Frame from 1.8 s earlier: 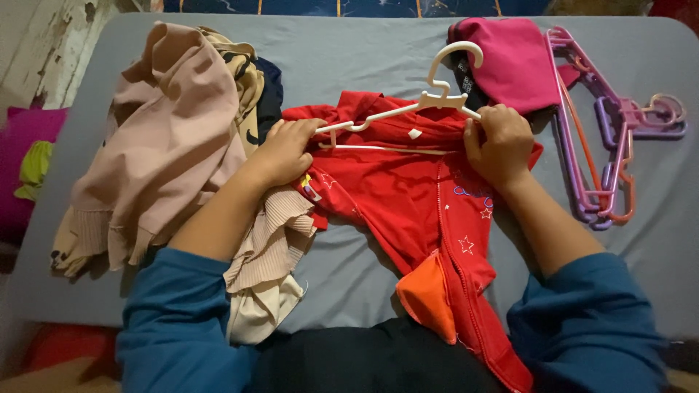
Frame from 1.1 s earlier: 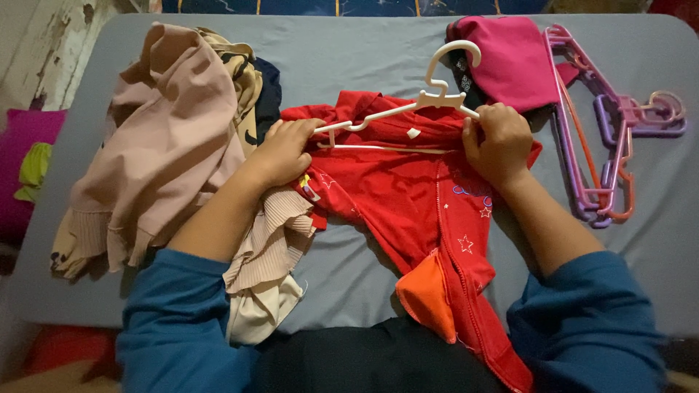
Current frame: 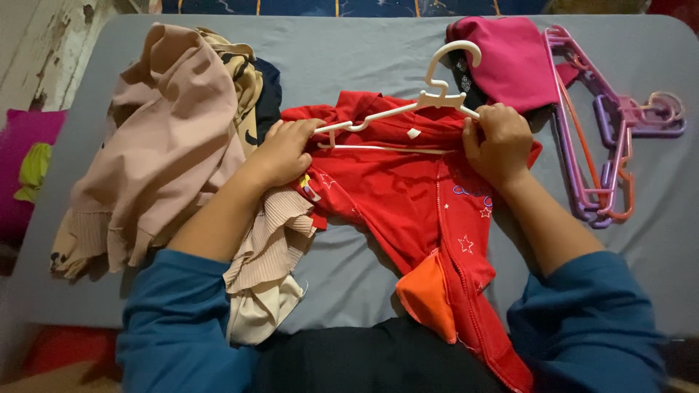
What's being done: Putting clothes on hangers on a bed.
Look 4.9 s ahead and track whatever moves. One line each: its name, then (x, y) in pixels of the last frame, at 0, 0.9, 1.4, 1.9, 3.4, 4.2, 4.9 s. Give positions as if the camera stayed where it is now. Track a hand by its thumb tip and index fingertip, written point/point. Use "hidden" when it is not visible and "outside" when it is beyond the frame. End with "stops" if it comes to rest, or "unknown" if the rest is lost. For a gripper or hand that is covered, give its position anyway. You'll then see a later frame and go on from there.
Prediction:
white plastic hanger: (422, 121) (423, 122) (422, 121) (423, 122) (397, 119) (380, 101) (334, 86)
left hand: (305, 156)/(321, 121) (306, 156)/(320, 122) (305, 154)/(320, 122) (307, 154)/(324, 125) (277, 109)/(275, 111) (248, 94)/(253, 97) (211, 93)/(221, 95)
right hand: (467, 120)/(478, 120) (469, 120)/(477, 118) (469, 119)/(479, 117) (468, 119)/(477, 118) (445, 140)/(447, 123) (467, 129)/(463, 121) (486, 123)/(472, 93)

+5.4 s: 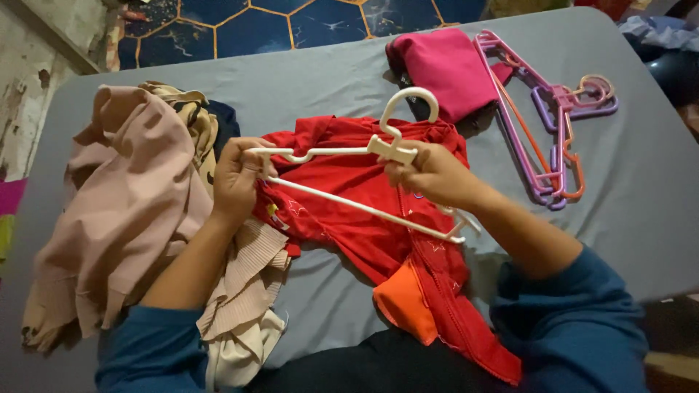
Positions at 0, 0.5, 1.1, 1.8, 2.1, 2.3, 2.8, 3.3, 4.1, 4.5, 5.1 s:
white plastic hanger: (374, 172) (506, 62) (542, 88) (537, 108) (536, 109) (525, 113) stops
dusty pink top with pleated hem: (133, 213) (133, 213) (133, 213) (133, 213) (133, 213) (133, 213) (133, 213) (133, 213) (129, 213) (128, 213) (231, 201)
left hand: (253, 152)/(263, 149) (298, 196)/(297, 159) (297, 195)/(297, 160) (298, 196)/(298, 160) (297, 193)/(297, 158) (296, 194)/(296, 159) (296, 194)/(295, 159) (208, 128)/(161, 87) (207, 152)/(171, 125) (192, 148)/(169, 126) (351, 247)/(362, 217)
right hand: (394, 175)/(383, 167) (541, 47)/(521, 62) (582, 57)/(570, 75) (535, 123)/(561, 113) (533, 119)/(556, 107) (503, 105)/(534, 87) (363, 205)/(353, 174) (363, 205)/(353, 174) (364, 205)/(354, 175) (364, 205)/(353, 175) (372, 193)/(364, 168)

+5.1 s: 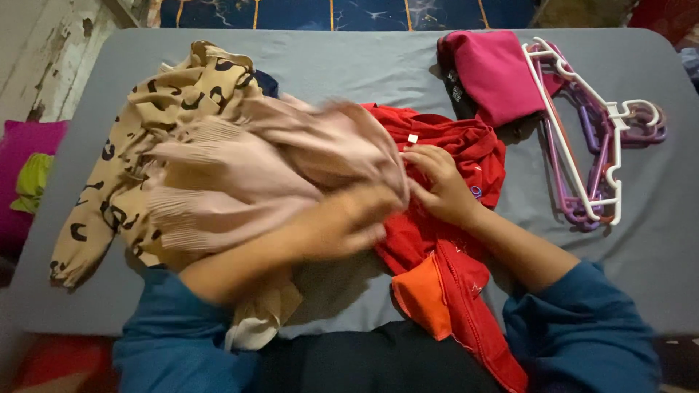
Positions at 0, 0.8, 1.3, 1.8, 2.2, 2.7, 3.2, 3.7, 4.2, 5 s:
dusty pink top with pleated hem: (273, 169) (284, 184) (289, 203) (258, 131) (324, 167) (321, 86) stops
tan leopard-print dress with cream hem: (147, 136) (147, 136) (147, 136) (147, 136) (147, 136) (147, 136) (200, 148) (264, 149) (344, 151) (332, 210)
left hand: (382, 234)/(398, 205) (367, 244)/(403, 187) (298, 190)/(325, 150) (193, 94)/(194, 76) (322, 77)/(330, 58) (253, 63)/(232, 42) (114, 27)/(121, 22) (404, 100)/(397, 69) (333, 217)/(334, 128) outside/(361, 361)
right hand: (406, 184)/(402, 157) (402, 204)/(396, 193) (407, 190)/(403, 169) (404, 192)/(398, 167) (407, 192)/(400, 166) (406, 192)/(399, 167) (407, 191)/(400, 167) (424, 195)/(413, 132) (535, 86)/(522, 72) (516, 93)/(508, 102)

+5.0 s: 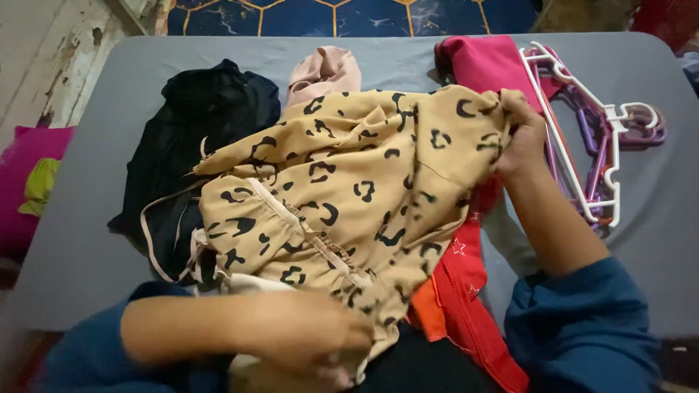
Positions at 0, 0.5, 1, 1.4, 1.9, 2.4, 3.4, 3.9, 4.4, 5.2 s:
white plastic hanger: (587, 124) (587, 124) (587, 124) (587, 124) (587, 124) (587, 124) (586, 122) (616, 88) (473, 122) (443, 137)
tan leopard-print dress with cream hem: (333, 207) (352, 210) (343, 212) (332, 214) (332, 214) (332, 214) (339, 221) stops
left hand: (344, 390)/(362, 358) (351, 125)/(343, 102) (233, 131)/(234, 148) outside/(456, 377) (280, 390)/outside (304, 292)/(370, 345) (310, 123)/(307, 111) (329, 142)/(326, 123) (326, 125)/(318, 104) (325, 134)/(325, 119)
right hand: (516, 92)/(508, 102) (495, 145)/(479, 101) (458, 164)/(452, 130) (430, 200)/(425, 177) (423, 166)/(421, 159) (420, 166)/(418, 159) (601, 144)/(618, 135) (651, 96)/(645, 90) (516, 104)/(533, 93) (481, 126)/(478, 123)

